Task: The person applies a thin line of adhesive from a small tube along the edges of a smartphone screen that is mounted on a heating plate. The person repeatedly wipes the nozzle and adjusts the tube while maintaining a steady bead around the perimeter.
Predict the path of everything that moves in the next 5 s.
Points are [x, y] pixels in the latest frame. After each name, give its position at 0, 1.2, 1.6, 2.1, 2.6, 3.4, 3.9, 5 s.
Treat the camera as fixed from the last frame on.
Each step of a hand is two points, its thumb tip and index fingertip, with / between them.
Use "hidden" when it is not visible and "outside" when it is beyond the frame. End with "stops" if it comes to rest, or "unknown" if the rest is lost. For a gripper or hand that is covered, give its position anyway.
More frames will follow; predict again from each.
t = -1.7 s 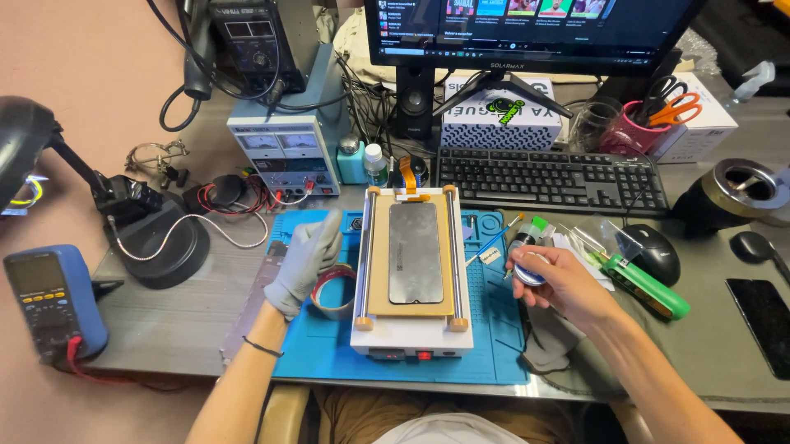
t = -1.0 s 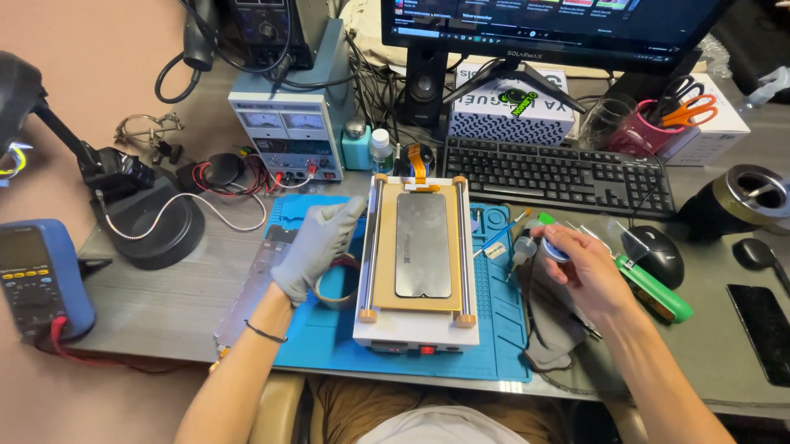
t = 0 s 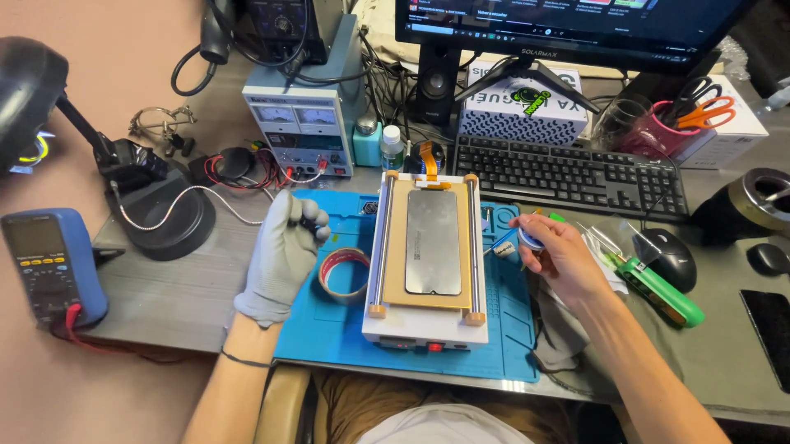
small blue wire spool: [531, 238] [536, 245] [537, 245] [535, 246] [527, 248] [509, 238] [558, 246] [526, 248]
left hand: [285, 193]/[292, 222] [326, 204]/[336, 209] [364, 244]/[366, 245] [372, 230]/[336, 257] [364, 216]/[324, 237] [338, 215]/[306, 229] [377, 223]/[344, 232] [341, 187]/[328, 199]
right hand: [522, 219]/[512, 220] [525, 226]/[515, 226] [526, 226]/[516, 226] [524, 228]/[514, 227] [510, 232]/[504, 238] [495, 226]/[493, 227] [547, 228]/[543, 229] [513, 232]/[512, 235]

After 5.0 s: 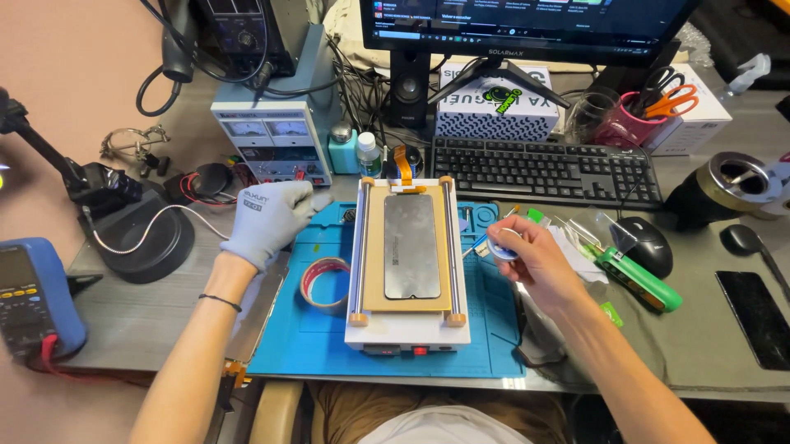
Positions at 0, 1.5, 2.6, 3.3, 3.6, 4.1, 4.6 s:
small blue wire spool: [502, 247] [528, 210] [469, 216] [469, 208] [477, 189] [487, 165] [485, 187]
left hand: [317, 198]/[305, 211] [357, 227]/[323, 254] [290, 305]/[253, 336] [293, 301]/[258, 330] [319, 275]/[286, 303] [359, 247]/[327, 274] [322, 250]/[293, 278]
right hand: [489, 232]/[488, 235] [518, 193]/[517, 199] [455, 202]/[459, 209] [454, 196]/[461, 201] [463, 174]/[473, 185] [478, 151]/[480, 156] [473, 172]/[474, 177]

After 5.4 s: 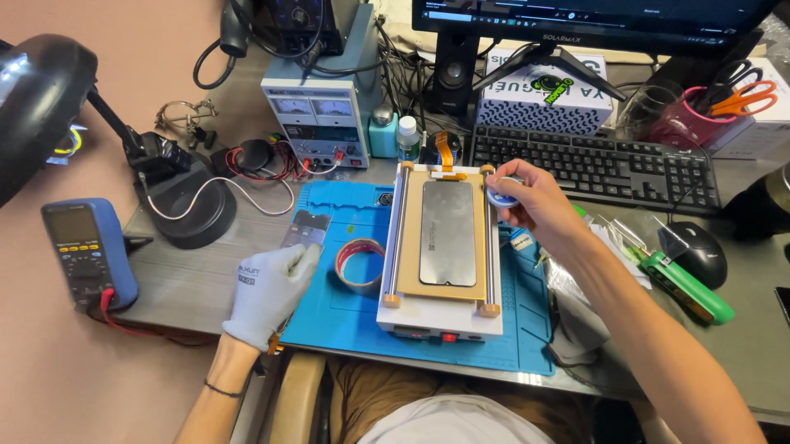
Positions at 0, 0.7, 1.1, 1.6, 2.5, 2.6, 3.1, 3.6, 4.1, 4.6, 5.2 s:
small blue wire spool: [501, 195] [532, 155] [549, 178] [515, 221] [572, 221] [585, 225] [620, 262] [585, 275] [509, 236] [540, 247] [602, 289]
left hand: [316, 250]/[290, 282] [392, 216]/[356, 240] [383, 198]/[354, 218] [339, 155]/[311, 170] [362, 201]/[347, 204] [372, 202]/[353, 206] [403, 183]/[360, 194] [381, 167]/[360, 180] [340, 141]/[317, 156] [357, 153]/[337, 160] [392, 177]/[371, 182]
right hand: [489, 182]/[493, 182] [524, 138]/[529, 143] [542, 160]/[546, 165] [502, 206]/[504, 203] [562, 203]/[564, 200] [575, 206]/[577, 206] [611, 243]/[615, 247] [571, 257]/[574, 253] [493, 221]/[497, 220] [526, 229]/[529, 231] [589, 267]/[592, 270]

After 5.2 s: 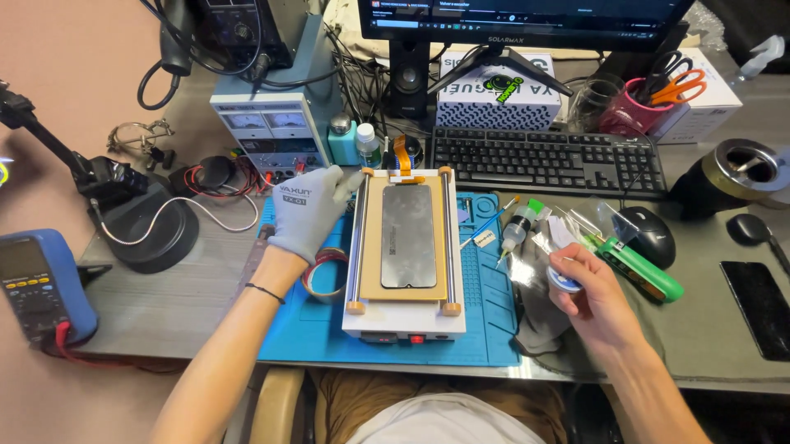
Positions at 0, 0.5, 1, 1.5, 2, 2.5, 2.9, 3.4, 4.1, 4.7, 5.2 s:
small blue wire spool: [564, 279] [572, 293] [568, 291] [539, 250] [482, 216] [467, 206] [498, 190] [517, 163] [480, 177] [463, 196] [476, 178]
left hand: [357, 185]/[336, 191] [351, 189]/[367, 196] [367, 193]/[366, 198] [356, 197]/[334, 208] [320, 197]/[308, 202] [308, 188]/[296, 203] [330, 217]/[314, 241] [364, 211]/[343, 236] [322, 241]/[297, 276] [289, 302]/[264, 321] [322, 266]/[303, 300]
right hand: [551, 259]/[554, 261] [560, 274]/[568, 283] [554, 273]/[561, 279] [526, 232]/[533, 233] [467, 199]/[475, 201] [455, 191]/[457, 192] [485, 175]/[489, 177] [507, 145]/[514, 151] [468, 160]/[473, 165] [446, 184]/[458, 186] [462, 164]/[465, 165]

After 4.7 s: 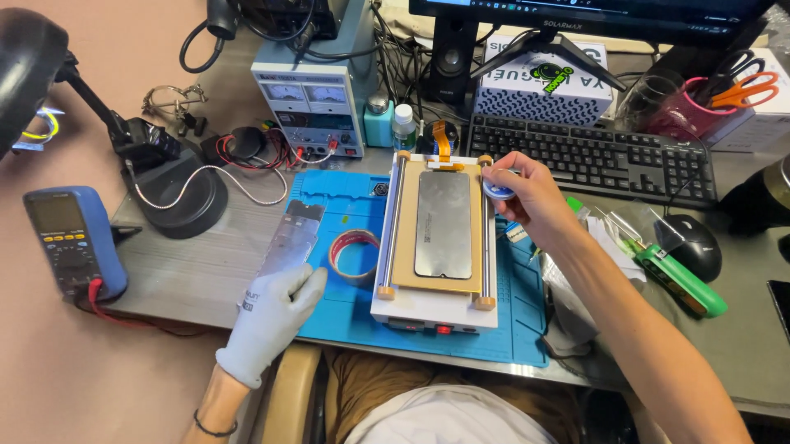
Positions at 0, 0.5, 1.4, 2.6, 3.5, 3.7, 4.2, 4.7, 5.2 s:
small blue wire spool: [499, 187] [513, 169] [534, 136] [495, 188] [549, 149] [552, 151] [537, 182] [497, 201] [521, 189]
left hand: [311, 281]/[286, 297] [346, 247]/[325, 279] [391, 218]/[366, 244] [304, 276]/[283, 310] [390, 209]/[362, 231] [392, 202]/[367, 229] [355, 188]/[332, 208] [305, 182]/[287, 202] [329, 181]/[311, 199]
right hand: [482, 173]/[494, 177] [499, 154]/[503, 155] [524, 121]/[533, 126] [481, 174]/[484, 174] [541, 132]/[547, 137] [544, 131]/[552, 138] [529, 162]/[535, 169] [486, 184]/[488, 186] [507, 172]/[512, 175]

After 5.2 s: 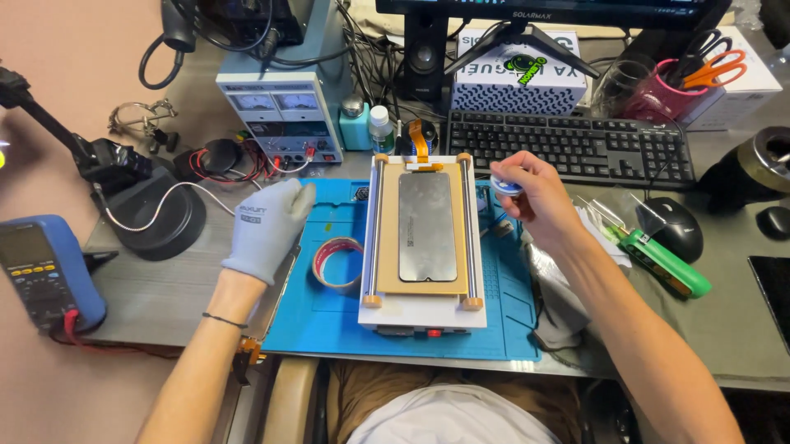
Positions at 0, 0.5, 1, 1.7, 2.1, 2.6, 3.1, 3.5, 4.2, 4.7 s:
small blue wire spool: [506, 184] [568, 191] [584, 208] [554, 205] [554, 188] [504, 181] [487, 190] [518, 179] [556, 166] [524, 179]
left hand: [312, 188]/[295, 208] [364, 183]/[341, 197] [378, 181]/[354, 196] [376, 179]/[348, 202] [372, 176]/[346, 199] [328, 165]/[311, 183] [314, 160]/[300, 182] [336, 163]/[320, 188] [379, 175]/[352, 199] [348, 156]/[331, 179]
right hand: [491, 167]/[496, 171] [556, 167]/[562, 175] [573, 187]/[578, 194] [549, 183]/[553, 181] [551, 169]/[558, 174] [502, 161]/[514, 165] [485, 170]/[501, 173] [519, 159]/[536, 162] [559, 146]/[579, 152] [524, 158]/[540, 165]

